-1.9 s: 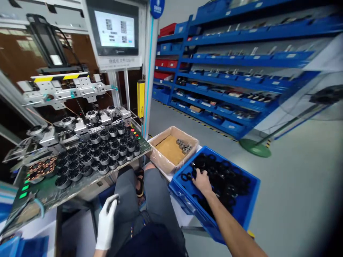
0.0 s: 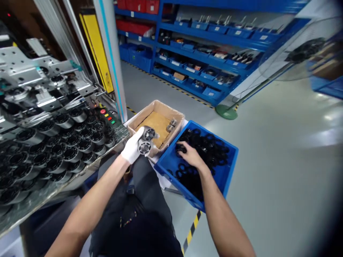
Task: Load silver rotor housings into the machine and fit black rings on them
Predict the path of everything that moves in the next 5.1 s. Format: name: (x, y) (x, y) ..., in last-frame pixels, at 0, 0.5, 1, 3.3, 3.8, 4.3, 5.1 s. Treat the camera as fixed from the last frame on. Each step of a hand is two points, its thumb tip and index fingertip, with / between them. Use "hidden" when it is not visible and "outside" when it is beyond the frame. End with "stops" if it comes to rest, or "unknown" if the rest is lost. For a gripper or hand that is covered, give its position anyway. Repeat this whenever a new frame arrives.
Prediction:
silver rotor housing: (149, 133) (121, 189) (123, 195) hidden hidden hidden (123, 186)
silver rotor housing: (144, 147) (121, 211) (120, 216) hidden hidden (130, 182) hidden
bunch of black plastic rings: (181, 148) (141, 194) (135, 201) (133, 188) (132, 189) (138, 192) (137, 188)
left hand: (145, 125)/(153, 131) (111, 180)/(131, 174) (115, 189)/(129, 180) unknown
right hand: (174, 148)/(176, 145) (139, 194)/(128, 191) (131, 188)/(122, 192) (128, 181)/(121, 180) (127, 183)/(121, 180) (129, 196)/(132, 175) (132, 191)/(130, 186)

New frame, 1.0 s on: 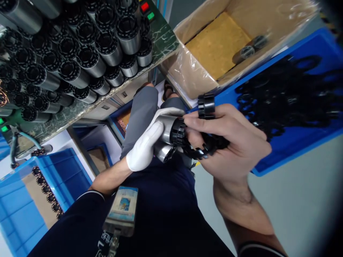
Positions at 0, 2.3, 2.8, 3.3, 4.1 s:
silver rotor housing: (169, 129) hidden hidden hidden (160, 122)
silver rotor housing: (164, 151) hidden hidden (171, 117) hidden
bunch of black plastic rings: (203, 140) (182, 124) (177, 125) (185, 131) (182, 127)
right hand: (188, 122)/(181, 123) (170, 116)/(163, 112) (167, 118)/(162, 113) (168, 133)/(176, 110) (172, 128)/(172, 122)

